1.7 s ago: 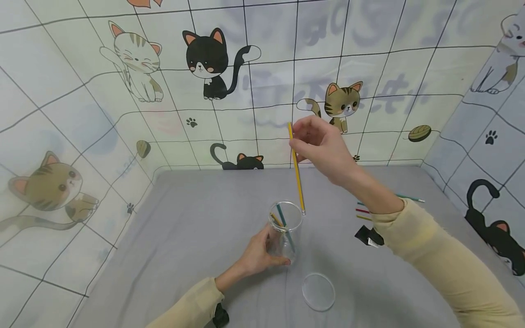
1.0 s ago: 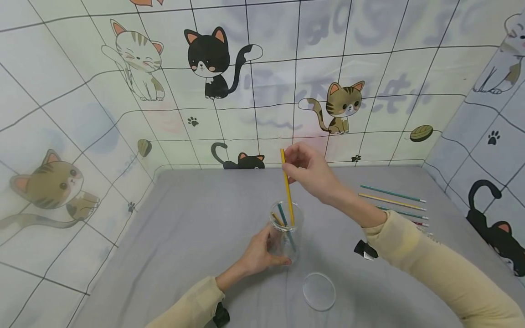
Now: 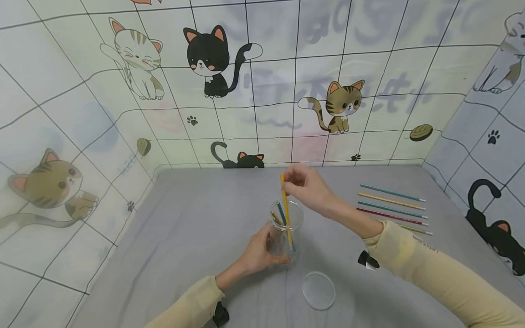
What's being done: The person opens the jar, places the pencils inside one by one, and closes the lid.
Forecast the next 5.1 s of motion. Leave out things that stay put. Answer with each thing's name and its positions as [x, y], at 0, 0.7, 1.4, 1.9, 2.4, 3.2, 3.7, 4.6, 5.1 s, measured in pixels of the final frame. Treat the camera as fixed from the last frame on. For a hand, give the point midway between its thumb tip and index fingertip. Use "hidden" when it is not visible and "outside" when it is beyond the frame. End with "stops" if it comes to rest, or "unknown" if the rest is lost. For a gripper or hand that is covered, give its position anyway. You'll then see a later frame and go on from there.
bright yellow pencil: [287, 213] [285, 230] stops
dark gold pencil: [406, 228] [406, 228] [406, 228] [406, 228] [406, 228] [406, 228] [406, 228] [406, 228] [364, 213]
right hand: [287, 185] [280, 192] [280, 211] [290, 191] [334, 187] [363, 197] [372, 204] [369, 213] [369, 215]

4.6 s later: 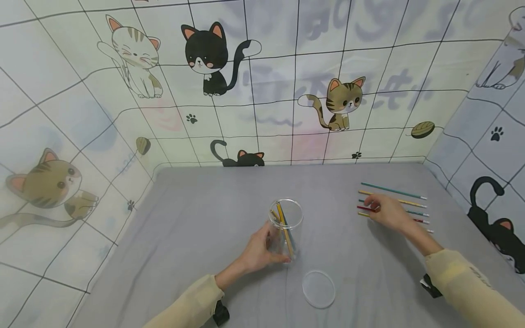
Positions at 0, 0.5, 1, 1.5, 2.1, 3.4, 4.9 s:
dark gold pencil: [364, 215] [364, 215] [363, 215] [363, 215] [375, 216] [303, 166] [284, 210]
right hand: [370, 212] [370, 214] [369, 218] [369, 217] [357, 194] [305, 132] [283, 179]

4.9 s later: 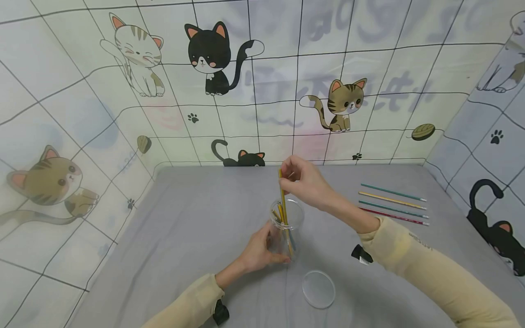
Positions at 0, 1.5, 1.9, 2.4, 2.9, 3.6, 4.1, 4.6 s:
dark gold pencil: [285, 210] [286, 226] stops
red pencil: [393, 216] [393, 216] [393, 216] [393, 216] [393, 216] [393, 216] [393, 216] [366, 209]
right hand: [285, 179] [282, 190] [298, 181] [335, 179] [357, 185] [372, 191] [372, 198] [370, 204]

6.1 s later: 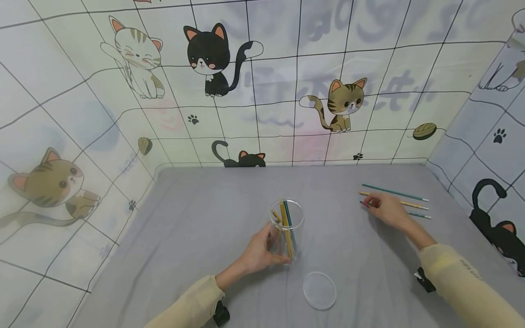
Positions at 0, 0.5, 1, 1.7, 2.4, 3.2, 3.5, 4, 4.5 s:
red pencil: [368, 206] [388, 220] [385, 217] [372, 204] [350, 187] [318, 172] [304, 167] [291, 169] [284, 187]
right hand: [370, 207] [371, 196] [369, 190] [359, 175] [339, 154] [312, 136] [302, 128] [293, 130] [283, 148]

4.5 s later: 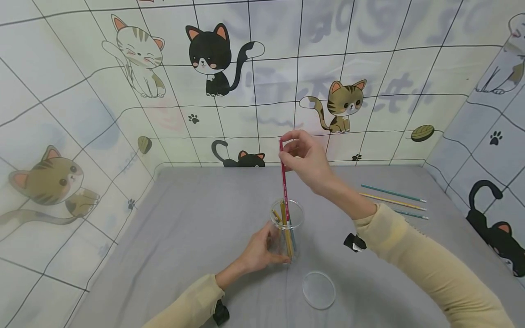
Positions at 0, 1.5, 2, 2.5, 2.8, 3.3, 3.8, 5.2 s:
red pencil: [285, 186] [280, 211] [281, 213] [285, 227] stops
right hand: [284, 148] [277, 177] [278, 178] [291, 171] [302, 170] [315, 172] [334, 175] [369, 182]

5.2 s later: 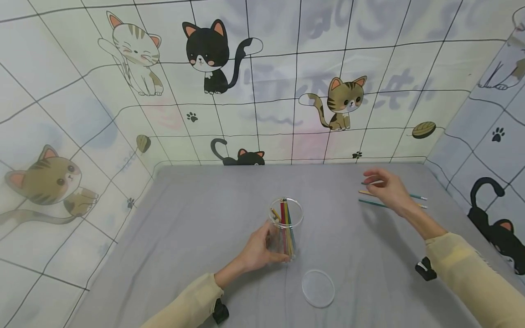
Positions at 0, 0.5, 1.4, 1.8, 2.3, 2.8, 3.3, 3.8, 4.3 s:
teal pencil: [384, 206] [384, 206] [384, 206] [384, 206] [384, 206] [404, 207] [404, 209] [415, 215] [366, 189]
right hand: [369, 180] [374, 185] [371, 193] [371, 195] [370, 196] [369, 198] [368, 200] [370, 198] [372, 192]

